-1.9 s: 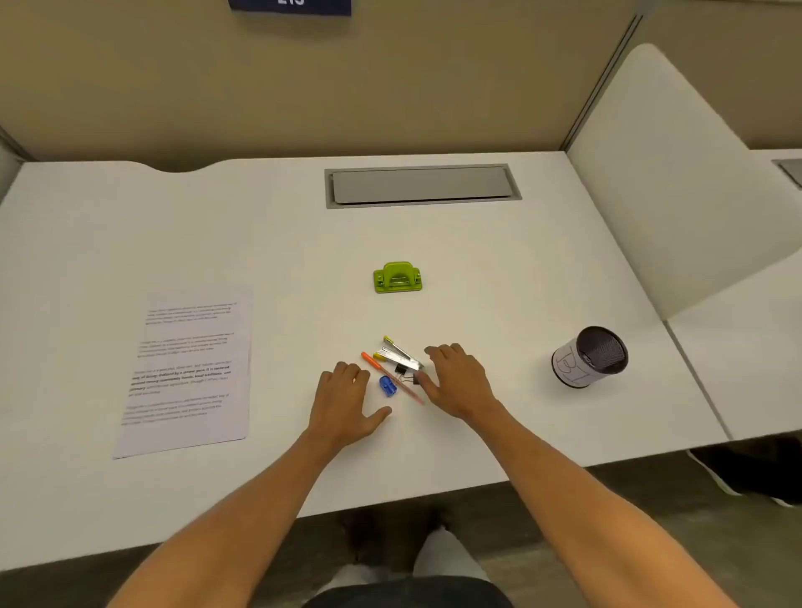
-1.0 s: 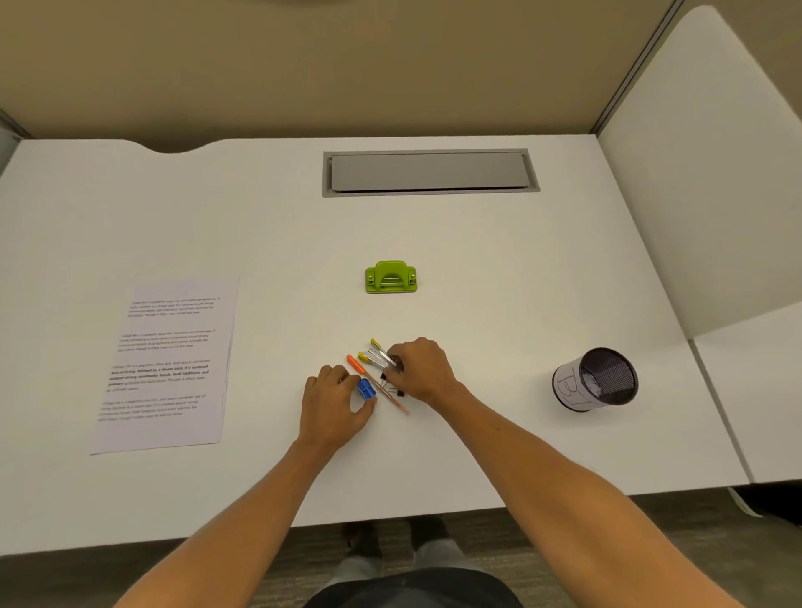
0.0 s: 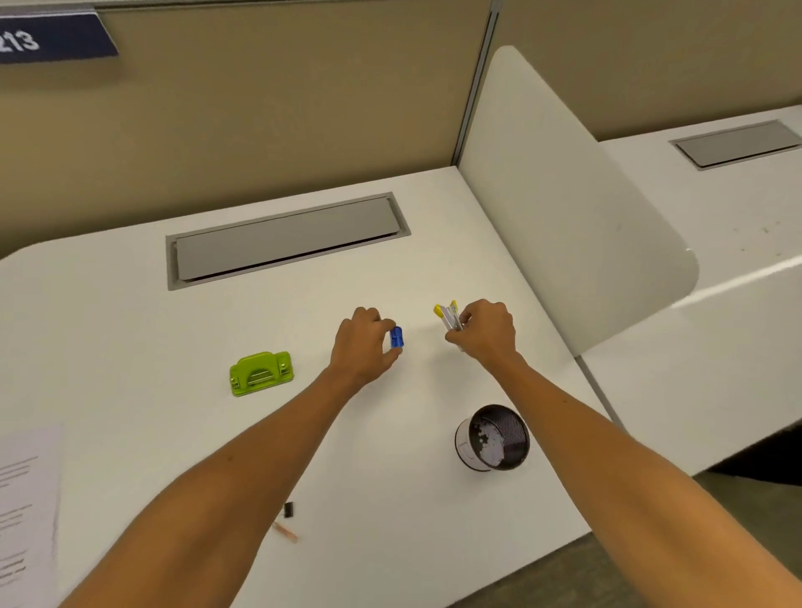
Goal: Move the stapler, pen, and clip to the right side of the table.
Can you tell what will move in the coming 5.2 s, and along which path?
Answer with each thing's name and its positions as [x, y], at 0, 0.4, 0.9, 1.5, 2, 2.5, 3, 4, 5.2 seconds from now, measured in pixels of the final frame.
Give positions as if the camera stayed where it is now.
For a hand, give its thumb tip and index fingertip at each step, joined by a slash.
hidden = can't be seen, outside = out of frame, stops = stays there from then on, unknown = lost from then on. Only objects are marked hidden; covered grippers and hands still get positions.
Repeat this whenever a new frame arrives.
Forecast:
silver and green stapler: [449, 318] [466, 310] stops
small blue sharpener: [396, 337] [422, 315] [431, 312] stops
pen with orange cap: [283, 530] [283, 530] [283, 530] [283, 530] [283, 530] [265, 524] [252, 528] [264, 486] [438, 348]
pair of black binder clips: [288, 509] [288, 509] [288, 509] [288, 509] [288, 509] [281, 509] [284, 501] [313, 457] [462, 334]
left hand: [400, 345]/[393, 323] [420, 320]/[420, 302] [429, 325]/[418, 300] [352, 366]/[344, 341] [223, 486]/[246, 453] [231, 517]/[246, 509] [221, 518]/[232, 517] [226, 490]/[235, 484] [418, 328]/[423, 334]
right hand: [452, 341]/[462, 333] [470, 331]/[477, 318] [470, 329]/[478, 316] [439, 326]/[452, 305] [315, 447]/[313, 427] [284, 519]/[260, 508] [289, 519]/[279, 490] [310, 469]/[311, 466] [464, 339]/[465, 339]

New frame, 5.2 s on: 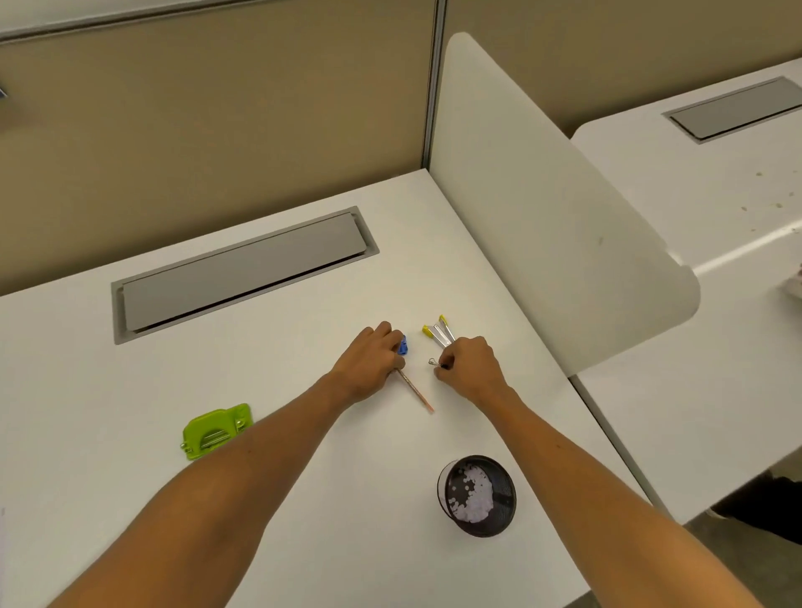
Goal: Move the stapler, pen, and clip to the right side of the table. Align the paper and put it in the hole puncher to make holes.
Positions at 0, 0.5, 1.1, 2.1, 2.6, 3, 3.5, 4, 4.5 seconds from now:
pen with orange cap: [411, 385] [417, 385] [418, 365] stops
left hand: [387, 364]/[393, 370] [394, 364]/[404, 365] [404, 402]/[401, 382] [411, 391]/[401, 361] [270, 470]/[245, 427] [116, 602]/[88, 546] outside outside outside
right hand: [441, 370]/[442, 370] [436, 370]/[442, 361] [467, 384]/[462, 374] [467, 373]/[473, 368] [318, 404]/[327, 363] [181, 522]/[197, 458] outside/[75, 582] outside outside

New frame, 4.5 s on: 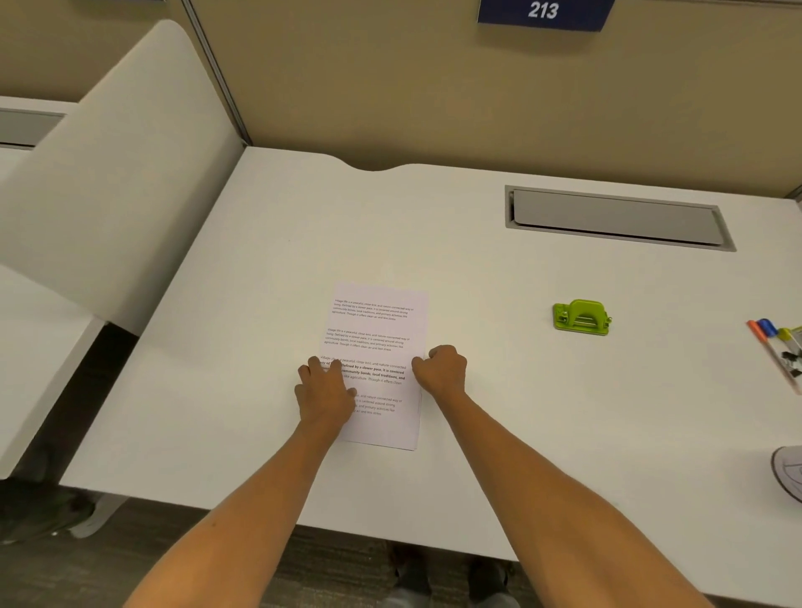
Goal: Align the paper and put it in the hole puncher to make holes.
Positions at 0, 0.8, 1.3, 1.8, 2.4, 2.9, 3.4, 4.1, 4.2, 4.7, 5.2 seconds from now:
printed paper sheets: [371, 365] [372, 365] [371, 364] [388, 356] [460, 368] [518, 369] [569, 370] [591, 383] [591, 384] [600, 393] [580, 389]
left hand: [353, 386]/[336, 364] [351, 386]/[336, 365] [351, 386]/[337, 363] [337, 347]/[321, 349] [410, 370]/[414, 357] [469, 367]/[470, 354] [518, 360]/[523, 349] [544, 359]/[554, 353] [547, 355]/[558, 352] [580, 294]/[573, 287] [600, 302]/[582, 277]
right hand: [421, 366]/[435, 365] [403, 355]/[416, 360] [405, 370]/[409, 367] [428, 364]/[426, 361] [506, 375]/[494, 370] [561, 381]/[555, 371] [625, 381]/[612, 378] [644, 406]/[633, 400] [639, 413]/[628, 404] [619, 436]/[613, 429] [587, 429]/[585, 423]

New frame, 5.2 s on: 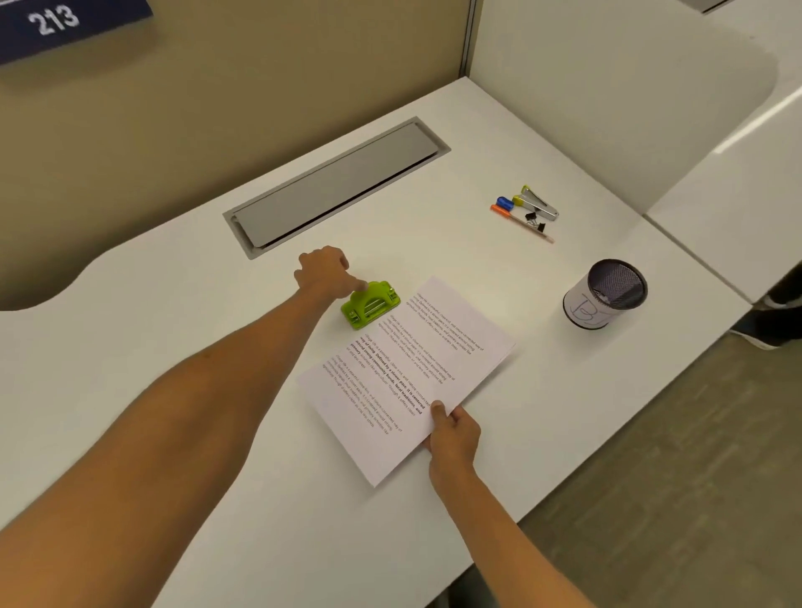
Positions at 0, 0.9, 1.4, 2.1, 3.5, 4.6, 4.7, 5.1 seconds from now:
printed paper sheets: [406, 375] [396, 366] [387, 362] [389, 358] [387, 358] [393, 359] stops
left hand: [370, 283]/[343, 268] [365, 287]/[314, 254] [364, 288]/[312, 249] [365, 288]/[318, 259] [360, 293]/[293, 247] [359, 287]/[290, 264] [359, 287]/[290, 265] [359, 289]/[284, 260]
right hand: [434, 405]/[427, 405] [420, 400]/[412, 405] [409, 395]/[401, 402] [405, 393]/[396, 394] [404, 391]/[396, 391] [406, 395]/[398, 411] stops

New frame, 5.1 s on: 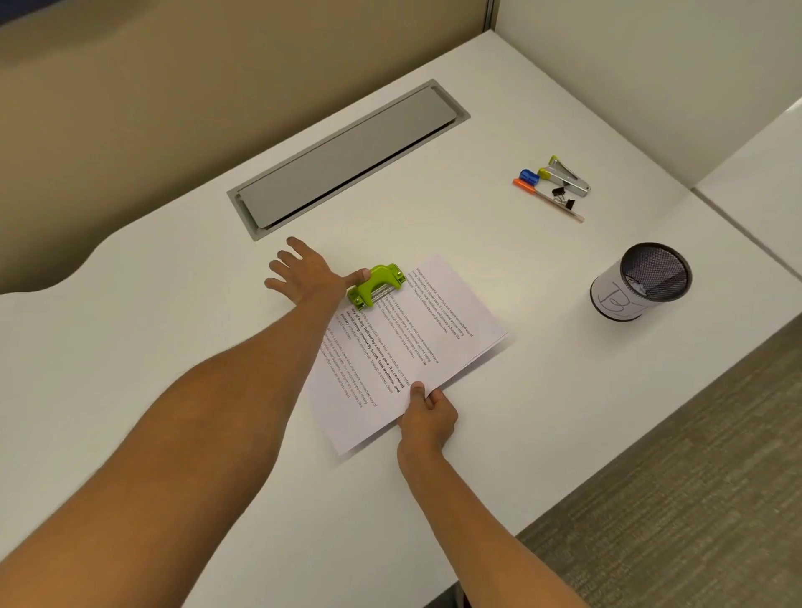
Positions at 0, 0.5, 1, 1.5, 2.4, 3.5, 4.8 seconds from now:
left hand: [365, 274]/[287, 243] [364, 274]/[289, 242] [366, 274]/[291, 240] [364, 273]/[293, 241] [366, 273]/[305, 243] [367, 272]/[308, 234] [384, 275]/[358, 265]

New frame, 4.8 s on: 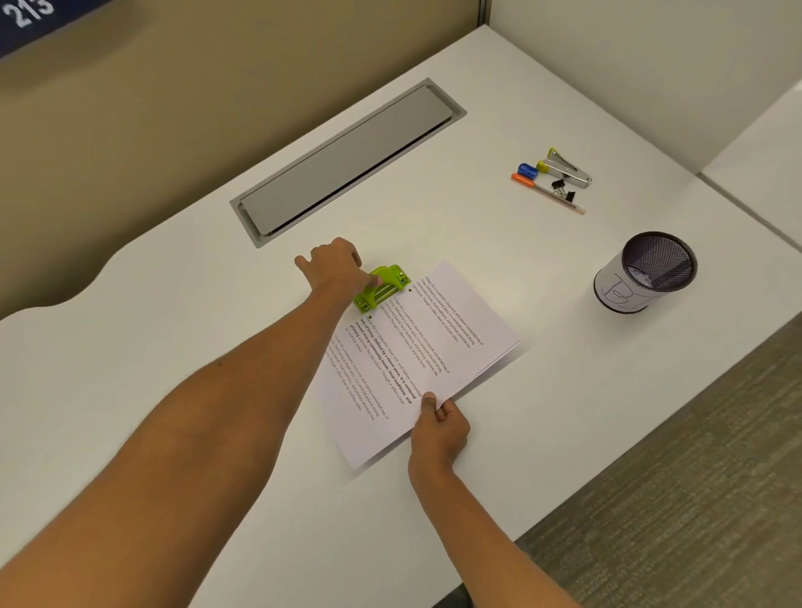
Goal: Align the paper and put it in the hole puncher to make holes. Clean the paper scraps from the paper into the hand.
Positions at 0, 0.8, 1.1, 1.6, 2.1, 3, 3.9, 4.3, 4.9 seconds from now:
printed paper sheets: [409, 360] [407, 403] [372, 441] [309, 513] [222, 554] outside [156, 601] outside outside
left hand: [383, 276]/[357, 267] [334, 357]/[333, 363] [306, 419]/[314, 425] [236, 512]/[244, 507] [135, 551]/[135, 558] [112, 589]/[126, 605] [96, 587]/[113, 604] [82, 596]/outside outside
right hand: [431, 398]/[421, 415] [448, 425]/[439, 429] [421, 443]/[412, 453] [362, 486]/[362, 496] [287, 523]/[282, 520] [298, 498]/[298, 501] [315, 466]/[312, 487] [323, 462]/[318, 486] [325, 460]/[322, 483]

